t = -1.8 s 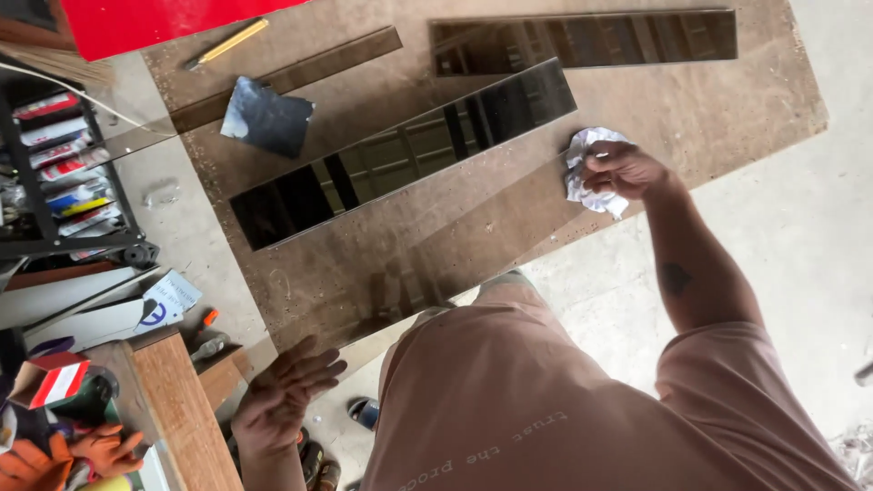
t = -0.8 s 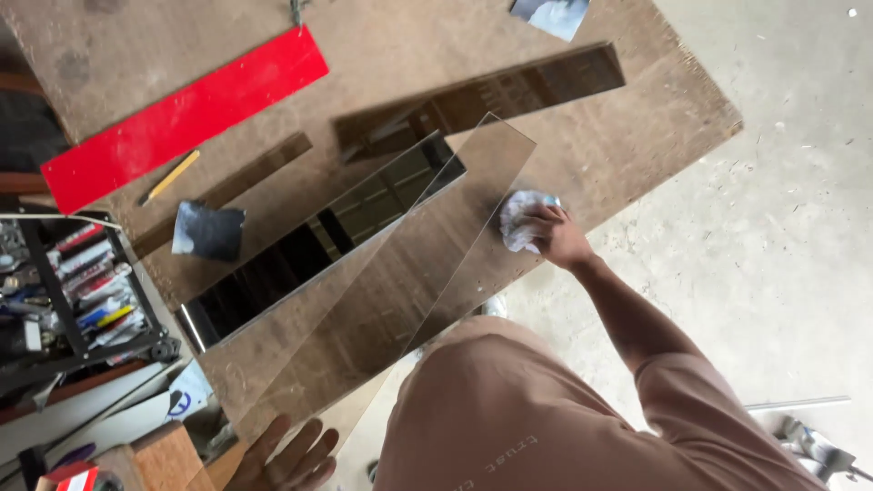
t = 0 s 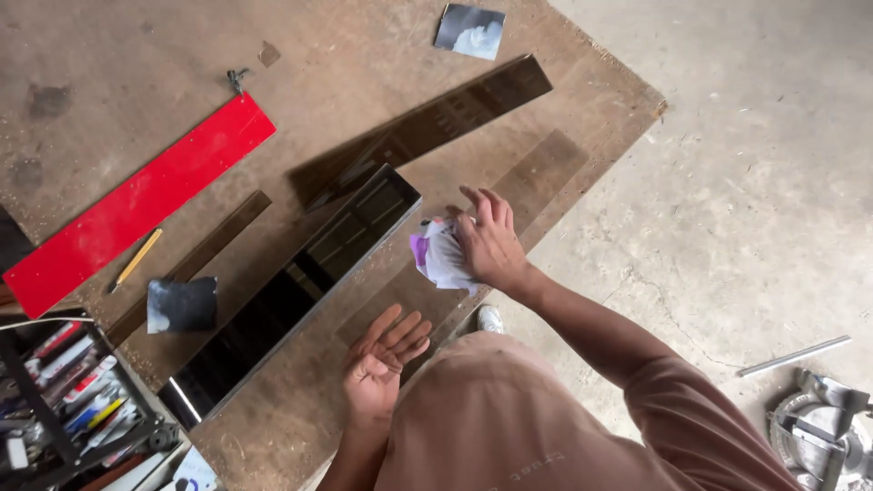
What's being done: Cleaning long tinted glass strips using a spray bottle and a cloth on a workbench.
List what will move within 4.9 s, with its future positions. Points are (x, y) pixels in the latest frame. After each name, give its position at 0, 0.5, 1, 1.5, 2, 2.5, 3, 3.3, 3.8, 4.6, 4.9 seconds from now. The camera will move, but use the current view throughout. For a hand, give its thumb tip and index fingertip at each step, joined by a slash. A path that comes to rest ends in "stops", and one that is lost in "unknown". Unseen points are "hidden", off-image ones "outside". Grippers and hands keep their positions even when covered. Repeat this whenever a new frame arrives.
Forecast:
long tinted glass strip: (467, 248) (443, 253) (444, 250) (424, 251) (423, 257) (438, 243) (443, 251) (451, 250) (444, 257) stops
crumpled white and purple wiping cloth: (445, 255) (444, 256) (359, 328) (349, 313) (340, 342) (376, 313) (432, 259) (535, 165) (475, 216) (457, 246) (520, 168)
left hand: (385, 369)/(398, 308) (337, 335)/(383, 305) (307, 324)/(353, 304) (290, 334)/(353, 304) (290, 331)/(344, 300) (311, 315)/(357, 309) (313, 334)/(358, 327) (307, 338)/(353, 333) (301, 332)/(349, 329) stops
right hand: (459, 229)/(450, 209) (440, 280)/(434, 228) (436, 269)/(431, 237) (360, 364)/(346, 298) (347, 412)/(321, 336) (379, 344)/(371, 286) (429, 289)/(431, 230) (502, 201)/(520, 166) (460, 244)/(472, 188) (442, 271)/(461, 211) (478, 192)/(507, 153)

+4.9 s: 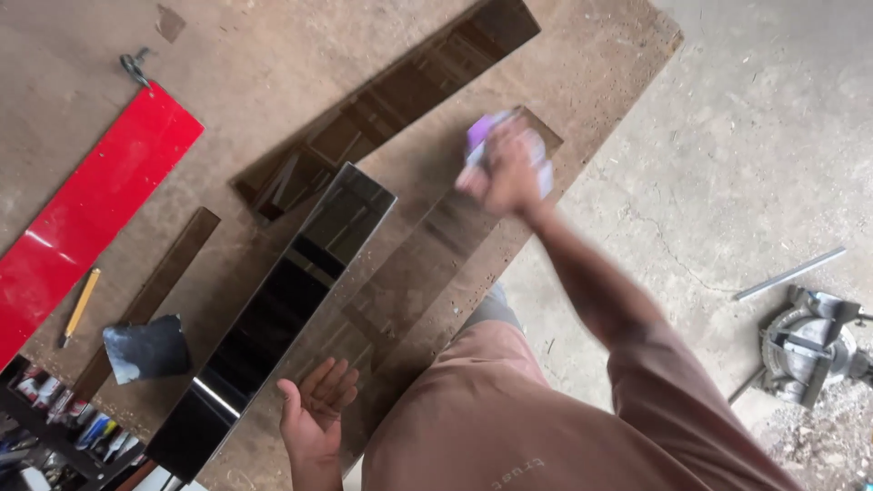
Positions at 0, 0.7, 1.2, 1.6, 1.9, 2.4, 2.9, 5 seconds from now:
long tinted glass strip: (423, 262) (411, 269) (391, 296) (391, 298) (375, 324) (362, 313) (357, 303) (382, 267)
crumpled white and purple wiping cloth: (505, 153) (309, 392) (314, 397) (366, 356) (372, 352) (333, 355) (320, 419) (421, 234)
left hand: (278, 381)/(331, 361) (237, 400)/(299, 354) (238, 403)/(299, 363) (255, 401)/(336, 360) (235, 430)/(329, 437) (292, 455)/(289, 400) (247, 426)/(290, 381) (246, 423)/(307, 369)
right hand: (457, 189)/(488, 133) outside/(277, 407) outside/(278, 407) (361, 369)/(338, 362) (361, 373)/(343, 363) (356, 350)/(349, 360) (331, 432)/(289, 425) (393, 275)/(378, 244)

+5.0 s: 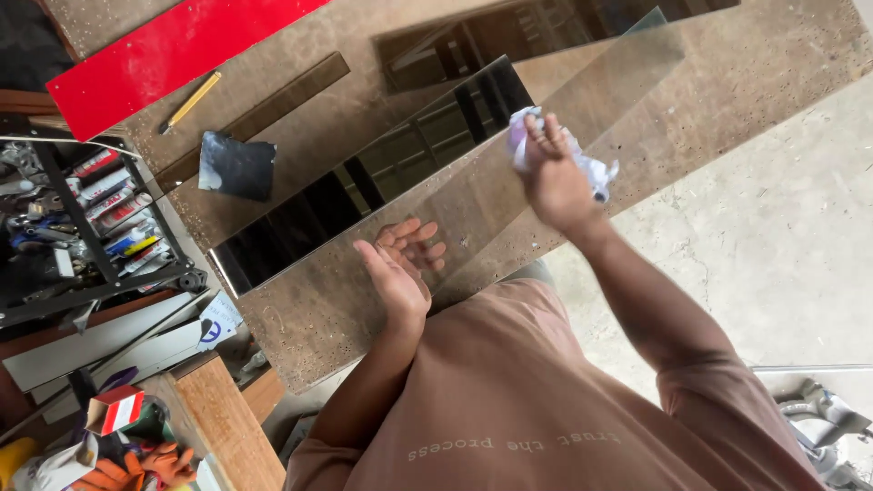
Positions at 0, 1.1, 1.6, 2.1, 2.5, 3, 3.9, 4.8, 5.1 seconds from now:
long tinted glass strip: (539, 150) (535, 189) (516, 215) (515, 215) (504, 214) (498, 217) (496, 219) (493, 216) (506, 207)
crumpled white and purple wiping cloth: (552, 154) (568, 171) (611, 151) (648, 132) (655, 126) (613, 145) (660, 152) (597, 161) (549, 188)
left hand: (354, 245)/(417, 225) (367, 294)/(399, 282) (347, 290)/(378, 292) (343, 284)/(370, 288) (330, 276)/(357, 282) (330, 271)/(361, 282) (326, 269)/(356, 278) (332, 275)/(362, 282) (335, 269)/(367, 274)
right hand: (505, 186)/(506, 149) (550, 204)/(548, 162) (586, 154)/(581, 126) (613, 139)/(624, 113) (637, 133)/(635, 106) (602, 146)/(609, 114) (632, 146)/(648, 122) (575, 171)/(585, 136) (543, 184)/(545, 159)

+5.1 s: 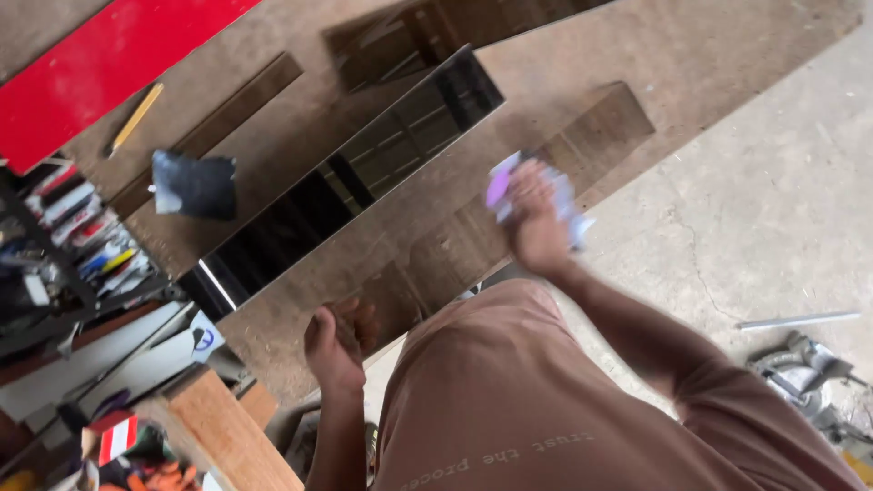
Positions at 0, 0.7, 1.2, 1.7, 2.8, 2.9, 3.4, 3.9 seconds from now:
long tinted glass strip: (491, 221) (475, 247) (478, 233) (479, 233) outside outside outside outside
crumpled white and purple wiping cloth: (535, 199) (388, 329) (489, 247) (628, 115) (693, 84) stops
left hand: (319, 304)/(354, 303) (293, 310)/(358, 292) (332, 305)/(358, 300) (323, 307)/(347, 304) (201, 1)/(222, 25) outside outside/(315, 22) (306, 22)/(322, 50)
right hand: (528, 195)/(528, 169) (383, 415)/(356, 333) (481, 286)/(483, 223) (602, 113)/(610, 82) outside outside outside outside

